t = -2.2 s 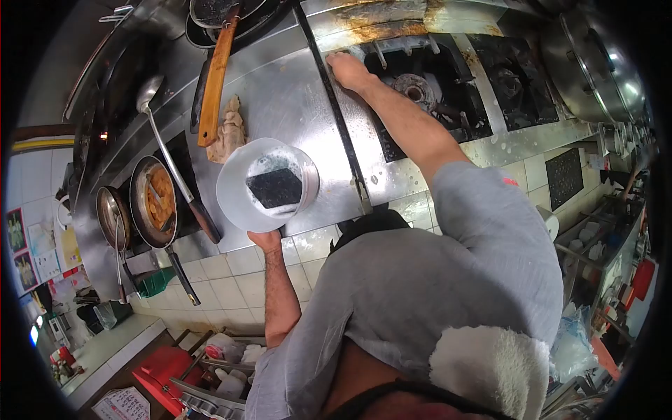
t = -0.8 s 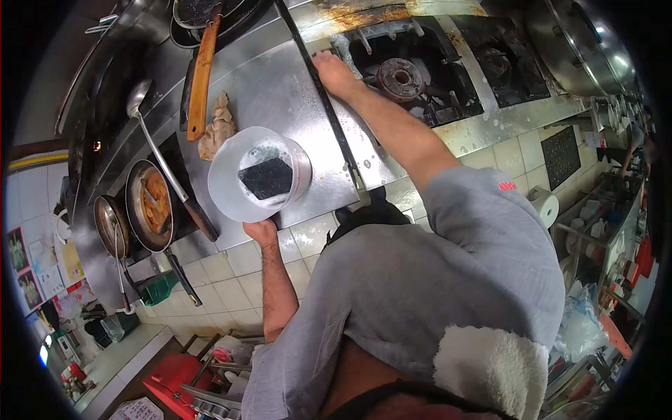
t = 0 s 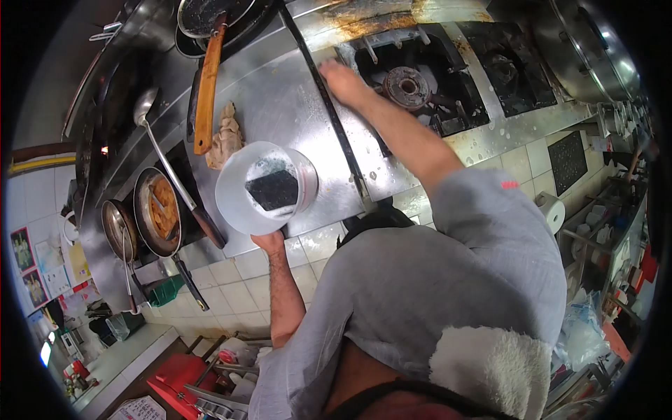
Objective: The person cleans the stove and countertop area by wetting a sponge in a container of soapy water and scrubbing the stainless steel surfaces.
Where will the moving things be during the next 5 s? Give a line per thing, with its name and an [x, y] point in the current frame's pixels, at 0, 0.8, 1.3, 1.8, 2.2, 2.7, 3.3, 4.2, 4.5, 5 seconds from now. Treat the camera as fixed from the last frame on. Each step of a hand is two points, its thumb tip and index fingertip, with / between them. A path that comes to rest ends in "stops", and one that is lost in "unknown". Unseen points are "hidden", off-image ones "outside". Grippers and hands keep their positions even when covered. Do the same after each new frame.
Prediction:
dark scouring sponge: [330, 65] [353, 121] [353, 122] [331, 68] [327, 62] [341, 91] [355, 125] [325, 55] [349, 111] [347, 108]
right hand: [328, 77]/[324, 73] [353, 139]/[345, 128] [353, 137]/[346, 128] [328, 79]/[324, 74] [324, 72]/[321, 69] [341, 108]/[334, 99] [351, 134]/[343, 124] [318, 62]/[316, 61] [347, 127]/[339, 114] [345, 126]/[337, 116]

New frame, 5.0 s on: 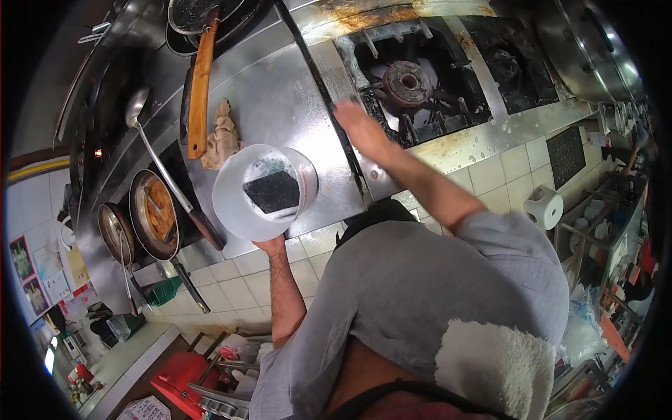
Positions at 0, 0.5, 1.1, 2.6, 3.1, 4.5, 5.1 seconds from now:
dark scouring sponge: [348, 105] [337, 78] [326, 50] [368, 147] [358, 131] [411, 166] [472, 138]
left hand: [273, 216]/[258, 212] [274, 215]/[259, 211] [271, 216]/[259, 212] [265, 219]/[259, 212] [262, 213]/[257, 210] [346, 189]/[338, 188] [346, 190]/[339, 189]
right hand: [346, 124]/[337, 113] [335, 99]/[332, 93] [319, 64]/[317, 60] [366, 172]/[360, 157] [350, 155]/[350, 139] [410, 190]/[402, 176] [466, 156]/[466, 138]

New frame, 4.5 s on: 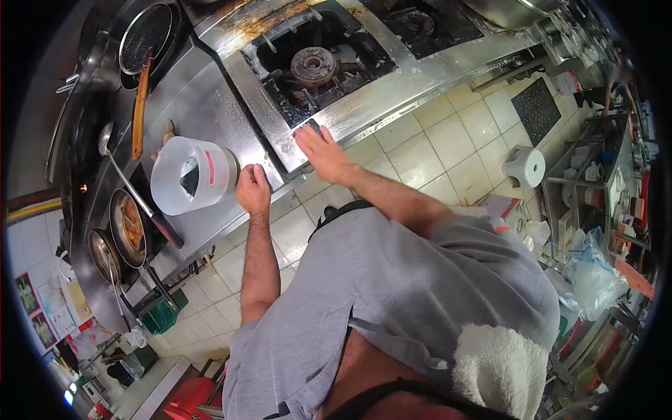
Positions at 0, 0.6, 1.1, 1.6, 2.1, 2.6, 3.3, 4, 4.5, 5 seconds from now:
dark scouring sponge: [309, 129] [376, 90] [400, 81] [391, 88] [365, 99] [339, 112] [338, 112] [310, 131] [358, 98] [302, 135]
right hand: [315, 152]/[302, 140] [378, 110]/[367, 91] [386, 99]/[380, 85] [387, 111]/[379, 87] [336, 130]/[327, 111] [337, 134]/[330, 115] [349, 130]/[334, 113] [318, 151]/[303, 133] [377, 114]/[357, 93] [315, 153]/[295, 139]

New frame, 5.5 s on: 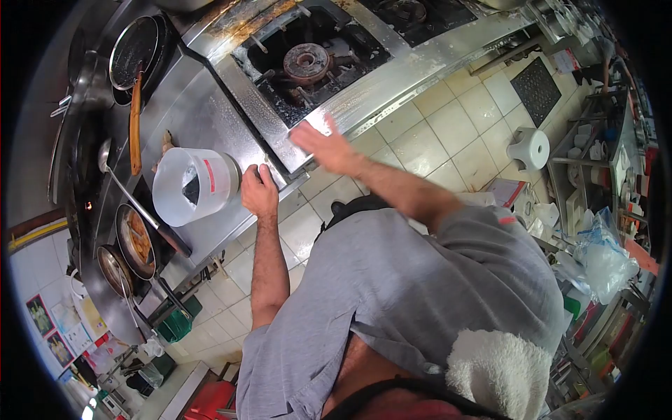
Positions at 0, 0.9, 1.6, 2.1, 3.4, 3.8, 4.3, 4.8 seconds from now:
dark scouring sponge: [301, 130] [335, 107] [388, 73] [309, 125] [406, 65] [402, 63] [357, 92] [375, 86]
right hand: [325, 147]/[303, 130] [351, 124]/[330, 107] [387, 94]/[376, 71] [320, 148]/[302, 133] [412, 89]/[398, 59] [399, 86]/[387, 64] [364, 118]/[351, 90] [377, 109]/[366, 81]

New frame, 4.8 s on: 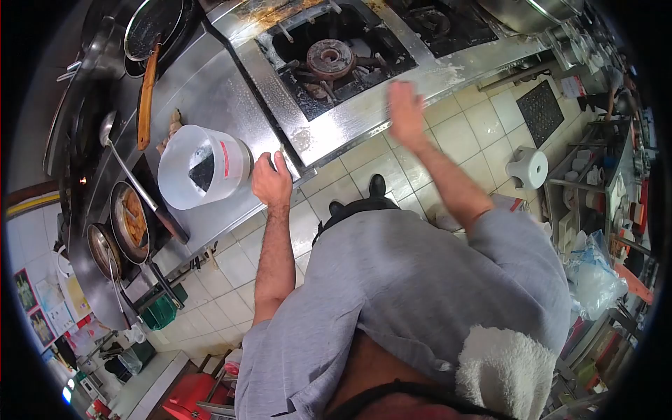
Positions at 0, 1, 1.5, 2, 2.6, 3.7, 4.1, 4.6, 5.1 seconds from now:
dark scouring sponge: [400, 90] [262, 84] [247, 54] [249, 53] [249, 57] [252, 57] [252, 59] [263, 76] [247, 54]
right hand: [399, 113]/[392, 85] [265, 96]/[257, 91] [248, 66]/[247, 67] [249, 60]/[245, 60] [246, 63]/[243, 63] [252, 69]/[250, 66] [249, 72]/[248, 67] [260, 88]/[257, 85] [245, 67]/[243, 66]

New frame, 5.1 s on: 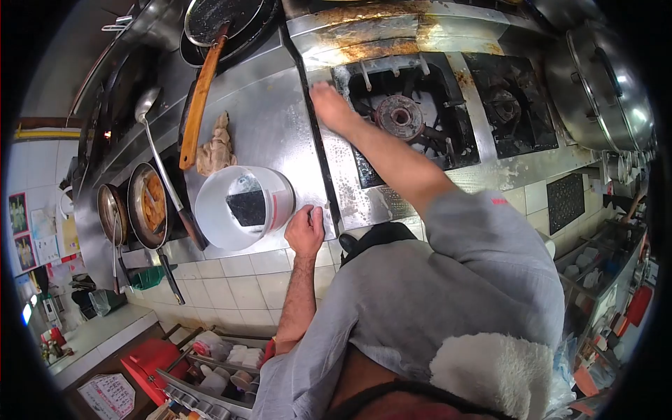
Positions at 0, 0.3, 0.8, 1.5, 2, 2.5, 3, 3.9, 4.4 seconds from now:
dark scouring sponge: [320, 88] [324, 111] [322, 80] [322, 83] [321, 77] [326, 104] [481, 182] [489, 137] [468, 85]
right hand: [314, 103]/[312, 99] [317, 125]/[316, 123] [313, 92]/[312, 91] [317, 94]/[314, 91] [316, 90]/[313, 88] [322, 117]/[318, 112] [463, 184]/[484, 171] [485, 152]/[481, 139] [468, 95]/[462, 84]

